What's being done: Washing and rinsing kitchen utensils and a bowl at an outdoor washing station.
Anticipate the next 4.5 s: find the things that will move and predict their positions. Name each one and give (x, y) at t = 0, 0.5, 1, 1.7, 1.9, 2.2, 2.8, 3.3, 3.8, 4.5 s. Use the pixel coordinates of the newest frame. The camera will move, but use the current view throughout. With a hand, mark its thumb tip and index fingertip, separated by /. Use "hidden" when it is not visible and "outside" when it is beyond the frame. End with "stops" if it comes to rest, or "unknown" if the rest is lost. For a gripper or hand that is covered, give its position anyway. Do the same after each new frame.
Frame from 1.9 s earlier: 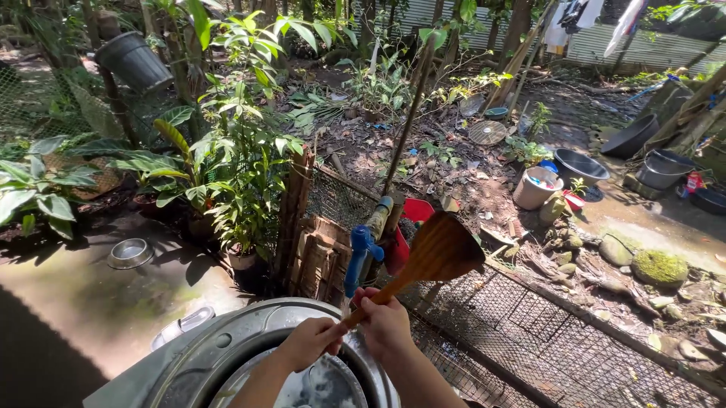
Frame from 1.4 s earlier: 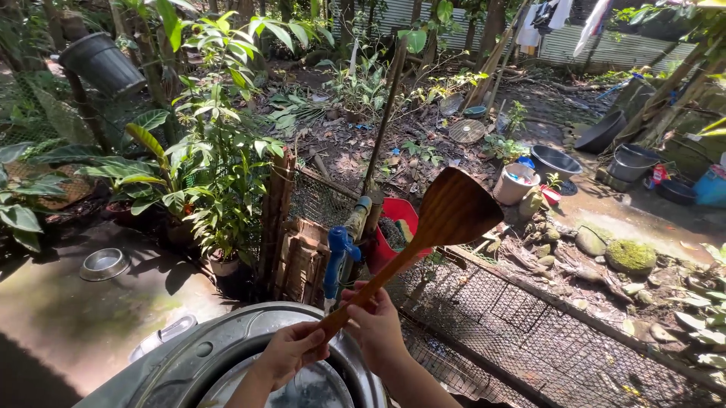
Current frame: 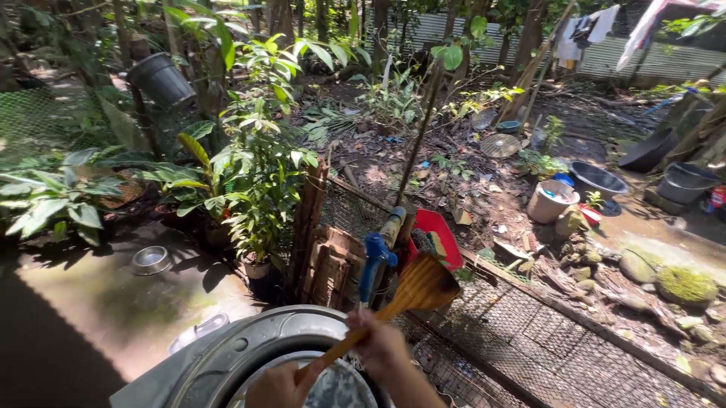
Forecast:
wooden spatula: (391, 308) (332, 367) (362, 357) (443, 247) (460, 301) (481, 278) (683, 366) outside outside hidden
right hand: (365, 314)/(356, 315) (365, 324)/(354, 309) (389, 341)/(382, 334) (413, 311)/(405, 309) (430, 357)/(422, 351) (467, 340)/(458, 341) outside outside outside (348, 347)/(358, 360)

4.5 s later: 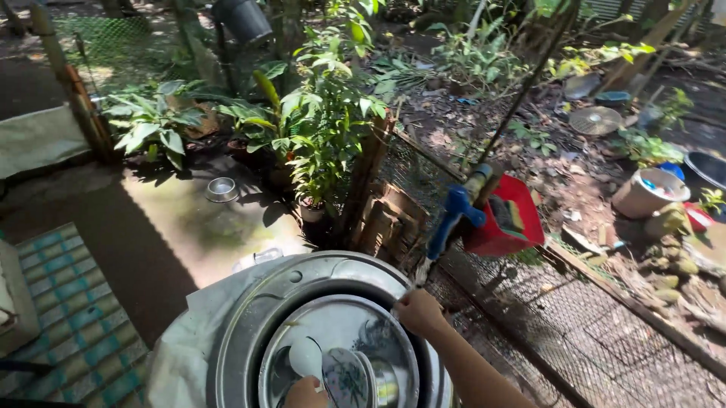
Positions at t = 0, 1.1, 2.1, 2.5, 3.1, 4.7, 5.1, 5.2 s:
white plastic rice paddle: (306, 363) (409, 290) (405, 294) (407, 287) (428, 305) hidden outside outside
left hand: (324, 389)/(319, 388) (415, 298)/(414, 293) (409, 308)/(410, 323) (404, 305)/(406, 318) (414, 326)/(413, 337) unknown
right hand: (396, 305)/(406, 319) (410, 277)/(403, 281) (422, 282)/(409, 276) (409, 283)/(403, 277) (412, 322)/(417, 325) unknown

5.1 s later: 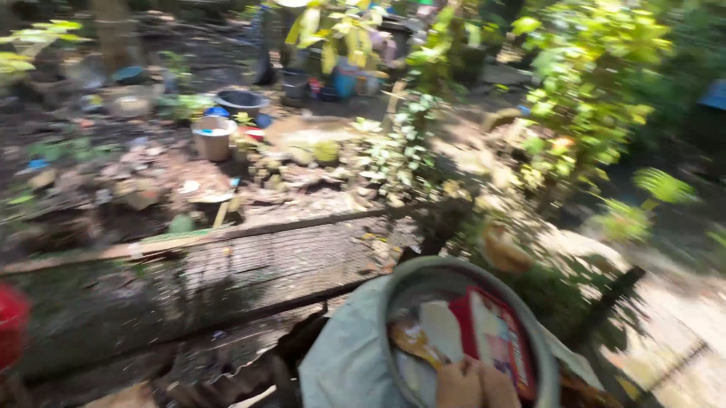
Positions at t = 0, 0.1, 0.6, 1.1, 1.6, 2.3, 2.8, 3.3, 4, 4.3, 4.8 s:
white plastic rice paddle: (442, 334) (441, 343) (412, 350) hidden hidden hidden hidden hidden hidden hidden hidden
left hand: (480, 366)/(482, 370) (478, 371)/(482, 375) (439, 364)/(442, 367) outside outside outside outside outside outside outside outside
right hand: (447, 407)/(443, 402) (461, 396)/(457, 391) (436, 373)/(430, 374) outside/(210, 406) outside outside outside outside outside outside outside

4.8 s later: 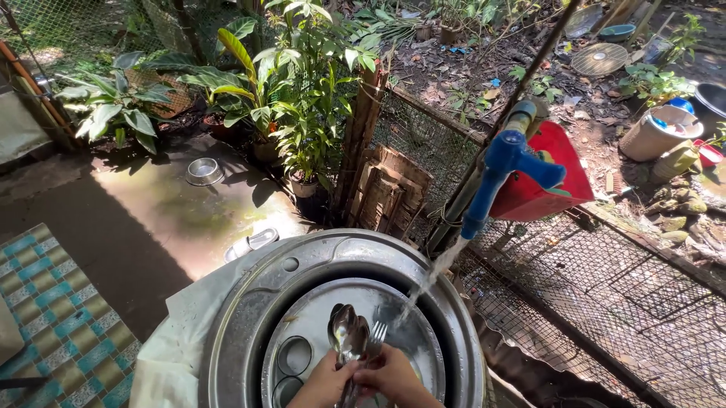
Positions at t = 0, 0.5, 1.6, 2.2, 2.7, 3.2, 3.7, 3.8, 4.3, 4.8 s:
bunch of metal spoons and forks: (353, 346) (407, 284) (407, 306) (407, 315) (399, 317) (387, 307) (370, 324) (371, 325) (412, 317) (417, 301)
left hand: (356, 360)/(355, 354) (409, 296)/(417, 317) (410, 302)/(413, 308) (414, 305)/(411, 327) (410, 300)/(410, 335) (378, 278)/(395, 313) (358, 301)/(367, 333) (360, 303)/(369, 333) (411, 298)/(413, 308) (422, 284)/(417, 305)
right hand: (354, 375)/(360, 360) (426, 281)/(428, 273) (430, 260)/(425, 263) (412, 293)/(410, 284) (412, 266)/(400, 268) (409, 264)/(402, 260) (421, 238)/(402, 238) (417, 247)/(402, 248) (440, 245)/(422, 253) (421, 271)/(426, 278)

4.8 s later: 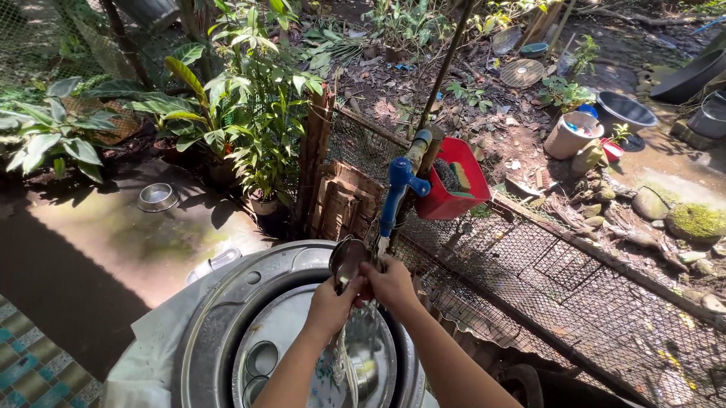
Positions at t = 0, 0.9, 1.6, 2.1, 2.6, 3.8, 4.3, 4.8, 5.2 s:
bunch of metal spoons and forks: (351, 286) (332, 291) (349, 275) (374, 269) (346, 297) (355, 294) (352, 295) (342, 286) (367, 258)
left hand: (360, 275)/(358, 293) (338, 305)/(336, 331) (350, 267)/(357, 301) (371, 266)/(383, 279) (341, 294)/(340, 328) (358, 299)/(353, 327) (353, 298)/(347, 332) (344, 287)/(330, 319) (370, 271)/(356, 297)
right hand: (359, 265)/(364, 271) (353, 256)/(357, 242) (387, 237)/(385, 228) (412, 226)/(402, 225) (378, 244)/(379, 256) (364, 268)/(357, 255) (356, 275)/(348, 261) (353, 242)/(346, 234) (392, 221)/(386, 208)

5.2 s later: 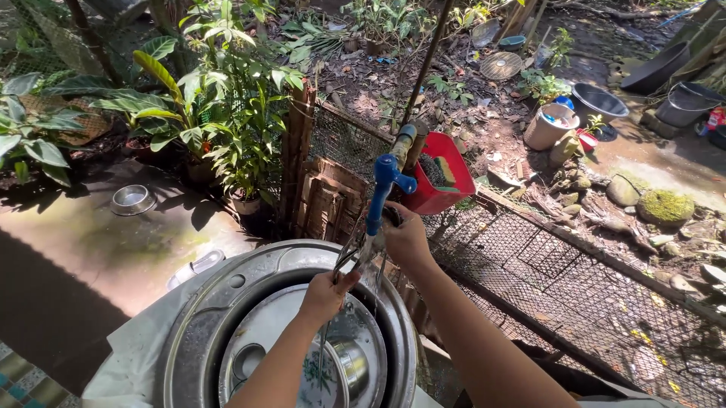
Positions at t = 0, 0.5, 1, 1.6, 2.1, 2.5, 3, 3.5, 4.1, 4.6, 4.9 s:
bunch of metal spoons and forks: (354, 258) (380, 252) (374, 289) (356, 293) (328, 308) (329, 309) (368, 281) (374, 286) (373, 283) (361, 287) (336, 297)
left hand: (357, 271)/(344, 297) (379, 240)/(373, 270) (373, 247)/(386, 266) (368, 274)/(374, 303) (325, 306)/(328, 325) (331, 297)/(336, 319) (354, 277)/(348, 254) (392, 247)/(378, 262) (369, 239)/(372, 256) (370, 249)/(370, 275) (343, 267)/(340, 298)
right hand: (378, 219)/(371, 207) (442, 187)/(436, 175) (407, 241)/(406, 242) (359, 262)/(373, 256) (348, 253)/(344, 246) (345, 242)/(339, 237) (380, 236)/(380, 232) (402, 261)/(395, 257) (401, 262)/(397, 259) (391, 265)/(388, 264) (367, 265)/(371, 264)

